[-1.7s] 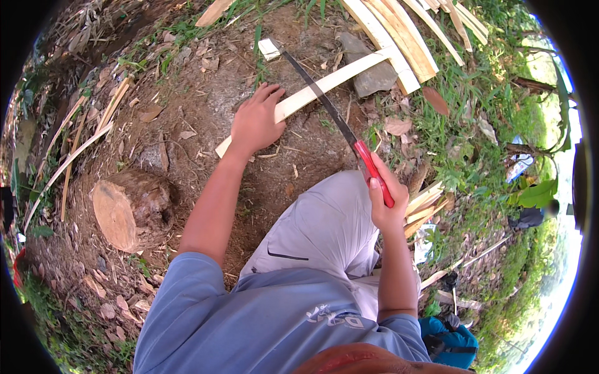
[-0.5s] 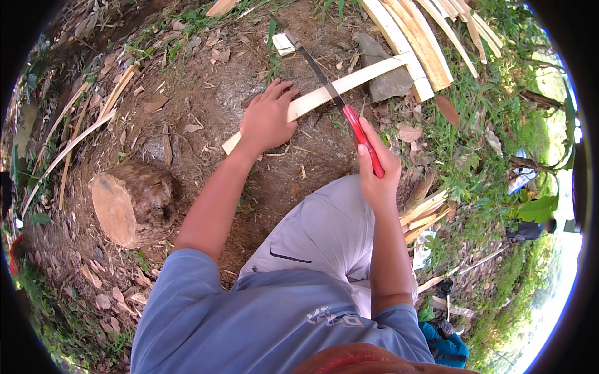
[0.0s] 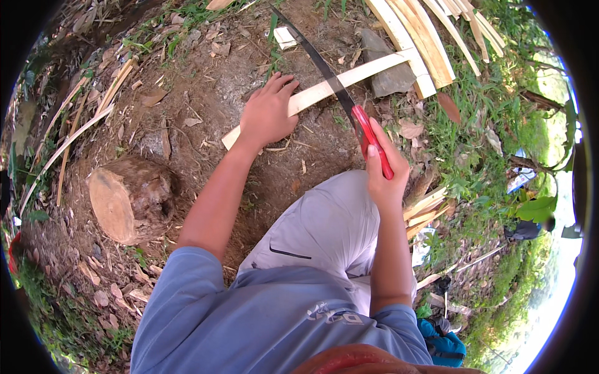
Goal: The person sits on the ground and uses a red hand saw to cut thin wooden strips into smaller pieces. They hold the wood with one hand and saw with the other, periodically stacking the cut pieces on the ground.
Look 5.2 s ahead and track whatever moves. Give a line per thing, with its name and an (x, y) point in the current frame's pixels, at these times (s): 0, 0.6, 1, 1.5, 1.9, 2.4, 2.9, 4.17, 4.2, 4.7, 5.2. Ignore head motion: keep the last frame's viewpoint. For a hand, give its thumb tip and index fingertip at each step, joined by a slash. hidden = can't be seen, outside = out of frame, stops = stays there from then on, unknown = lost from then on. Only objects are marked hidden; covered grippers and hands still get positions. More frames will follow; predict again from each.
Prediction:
red-handled hand saw: (339, 90) (376, 150) (374, 151) (372, 157) (369, 158) (375, 157) (376, 149) (371, 147) (369, 147) (373, 152) (380, 139)
left hand: (288, 113)/(294, 82) (291, 111)/(293, 89) (291, 111)/(291, 91) (290, 112)/(290, 91) (287, 112)/(288, 91) (287, 112)/(287, 91) (307, 111)/(296, 87) stops
right hand: (369, 149)/(373, 124) (404, 215)/(410, 189) (400, 229)/(414, 192) (380, 252)/(397, 198) (375, 245)/(391, 198) (388, 226)/(402, 193) (402, 220)/(409, 195) (392, 212)/(401, 180) (390, 213)/(399, 181) (397, 220)/(407, 189) (411, 204)/(419, 175)

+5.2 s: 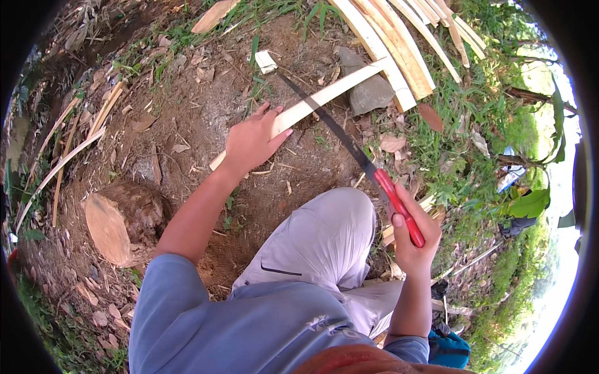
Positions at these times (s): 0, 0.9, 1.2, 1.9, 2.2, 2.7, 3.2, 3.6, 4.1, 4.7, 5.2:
red-handled hand saw: (359, 156) (297, 66) (296, 70) (295, 77) (308, 100) (390, 248) (405, 262) (392, 199) (310, 86) (300, 85) (360, 181)
left hand: (288, 130)/(280, 107) (289, 131)/(276, 107) (283, 132)/(276, 106) (279, 131)/(273, 101) (277, 131)/(272, 98) (274, 128)/(273, 99) (285, 126)/(269, 95) (291, 120)/(275, 114) (289, 123)/(281, 117) stops
right hand: (393, 218)/(399, 189) (327, 105)/(327, 87) (325, 100)/(323, 85) (322, 113)/(322, 92) (340, 148)/(339, 125) (416, 316)/(421, 294) (407, 327)/(415, 303) (403, 272)/(414, 244) (345, 127)/(344, 109) (330, 127)/(330, 105) (388, 239)/(390, 216)

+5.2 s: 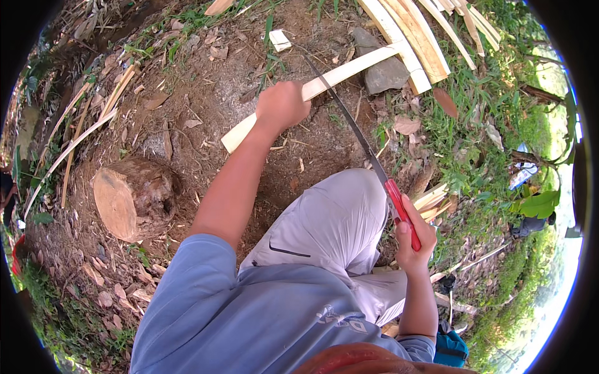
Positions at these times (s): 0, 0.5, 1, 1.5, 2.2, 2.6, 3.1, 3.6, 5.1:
red-handled hand saw: (373, 160) (315, 61) (382, 161) (316, 63) (386, 177) (324, 75) (376, 161) (348, 115) (370, 167)
right hand: (401, 221)/(404, 197) (343, 96)/(343, 73) (409, 223)/(413, 199) (346, 103)/(348, 81) (408, 244)/(413, 221) (356, 127)/(357, 105) (403, 219)/(407, 195) (374, 165)/(377, 140) (398, 233)/(406, 203)

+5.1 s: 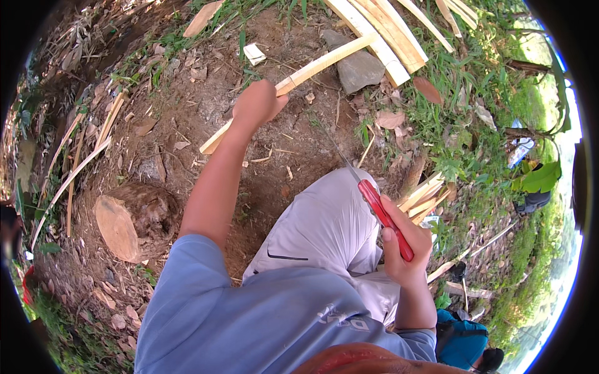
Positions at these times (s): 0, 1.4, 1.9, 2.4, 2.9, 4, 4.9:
red-handled hand saw: (349, 165) (344, 146) (377, 165) (354, 149) (348, 146) (337, 149) (352, 162)
left hand: (285, 99)/(268, 102) (286, 100)/(270, 103) (286, 101)/(271, 100) (283, 94)/(269, 90) (285, 94)/(273, 90) stops
right hand: (387, 228)/(390, 197) (375, 204)/(377, 180) (412, 236)/(415, 208) (389, 220)/(392, 190) (388, 218)/(392, 185) (364, 207)/(367, 180) (379, 225)/(383, 201)

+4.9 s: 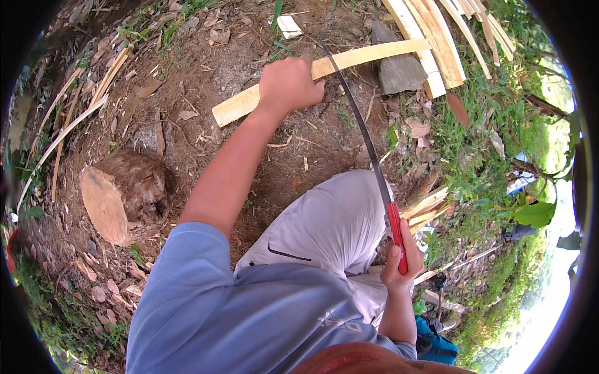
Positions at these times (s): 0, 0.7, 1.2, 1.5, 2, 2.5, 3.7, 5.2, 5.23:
red-handled hand saw: (377, 168) (357, 113) (377, 174) (353, 113) (368, 137) (334, 53) (392, 188) (371, 159) (372, 156)
long pale wooden strip: (318, 68) (318, 70) (319, 68) (316, 69) (319, 70) (322, 69) (318, 54) stops
left hand: (318, 83)/(303, 74) (312, 85)/(301, 75) (313, 81)/(301, 74) (311, 83)/(299, 74) (310, 84)/(300, 74) (312, 83)/(300, 75) (319, 67)/(293, 63) (304, 66)/(297, 63) (305, 66)/(297, 63)
right hand: (393, 239)/(400, 214) (377, 172)/(384, 147) (394, 249)/(401, 227) (371, 174)/(378, 148) (382, 197)/(390, 173) (353, 114)/(361, 88) (395, 270)/(406, 248) (381, 238)/(395, 212) (381, 237)/(395, 210)

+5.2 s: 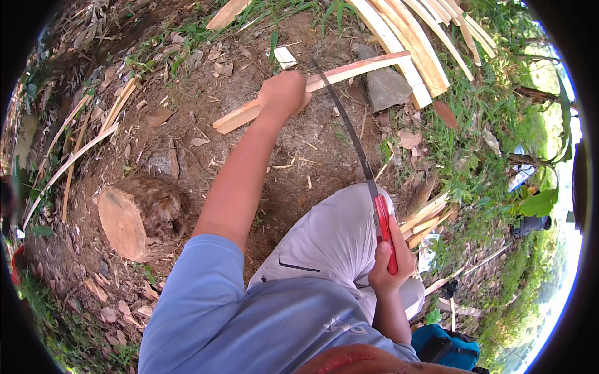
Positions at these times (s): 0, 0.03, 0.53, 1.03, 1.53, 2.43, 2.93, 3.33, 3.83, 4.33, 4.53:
red-handled hand saw: (367, 170) (367, 168) (328, 77) (354, 149) (329, 71) (325, 69) (336, 103) (358, 161) (369, 149) (368, 153) (365, 140)
long pale wooden strip: (310, 84) (310, 83) (311, 83) (309, 81) (313, 84) (311, 84) (316, 88) (319, 102) stops
left hand: (302, 93)/(295, 91) (302, 93)/(295, 90) (303, 94)/(295, 90) (302, 94)/(295, 89) (306, 93)/(295, 91) (307, 94)/(295, 92) (307, 98)/(296, 95) (310, 115)/(303, 111) (320, 110)/(309, 103) stops
right hand: (383, 240)/(393, 215) (383, 240)/(393, 214) (350, 125)/(355, 101) (368, 205)/(375, 180) (342, 123)/(348, 98) (339, 117)/(346, 91) (350, 158)/(358, 133) (372, 217)/(382, 191) (383, 209)/(392, 181) (384, 217)/(392, 178) (380, 192)/(385, 158)

